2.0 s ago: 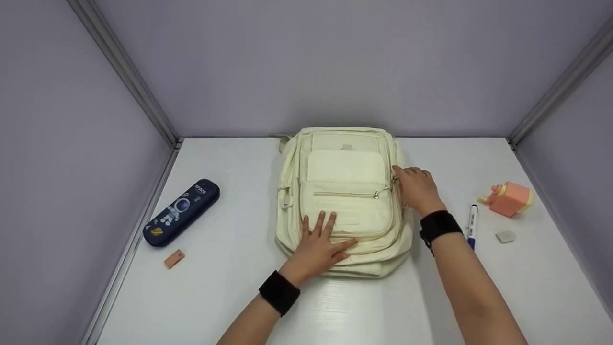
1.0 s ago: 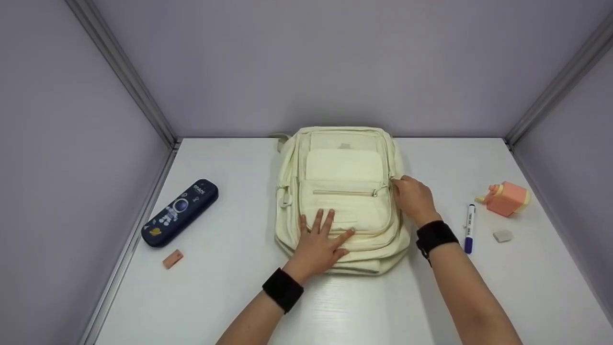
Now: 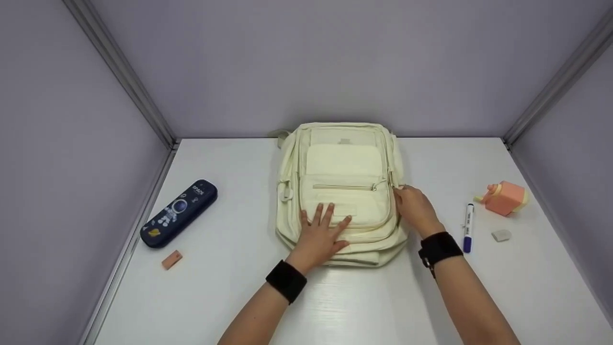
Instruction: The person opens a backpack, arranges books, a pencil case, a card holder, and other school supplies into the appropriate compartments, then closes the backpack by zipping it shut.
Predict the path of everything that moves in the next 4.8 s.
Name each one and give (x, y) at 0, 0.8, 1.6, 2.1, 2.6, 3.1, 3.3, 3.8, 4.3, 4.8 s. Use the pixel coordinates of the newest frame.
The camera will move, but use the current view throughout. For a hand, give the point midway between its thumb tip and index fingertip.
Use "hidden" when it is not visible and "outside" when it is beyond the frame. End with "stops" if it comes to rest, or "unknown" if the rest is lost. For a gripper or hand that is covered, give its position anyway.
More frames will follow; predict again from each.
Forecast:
right hand: (393, 191) (399, 210) (398, 228) (395, 233) (382, 241) (367, 243) (359, 244) (354, 246) (351, 249) (359, 236)

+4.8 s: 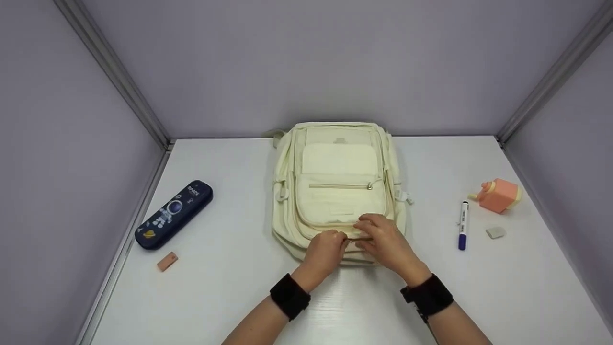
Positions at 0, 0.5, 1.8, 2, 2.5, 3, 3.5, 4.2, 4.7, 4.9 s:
left hand: (348, 239) (341, 240) (298, 231) (292, 225) (287, 206) (286, 191) (285, 178) (286, 176) (306, 183) (326, 203)

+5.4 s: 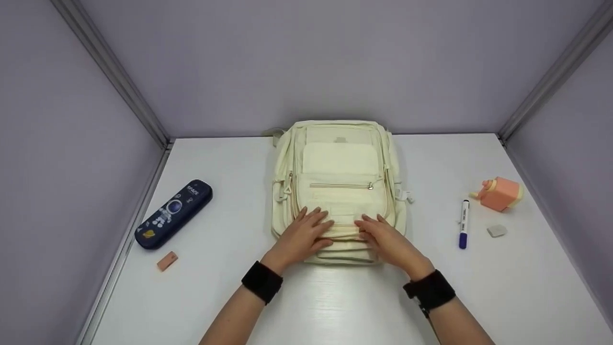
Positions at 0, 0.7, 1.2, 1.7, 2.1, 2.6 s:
left hand: (333, 229) (331, 226) (330, 212) (330, 191) (328, 179) (314, 173)
right hand: (358, 226) (359, 226) (367, 215) (381, 195) (381, 170) (375, 159)

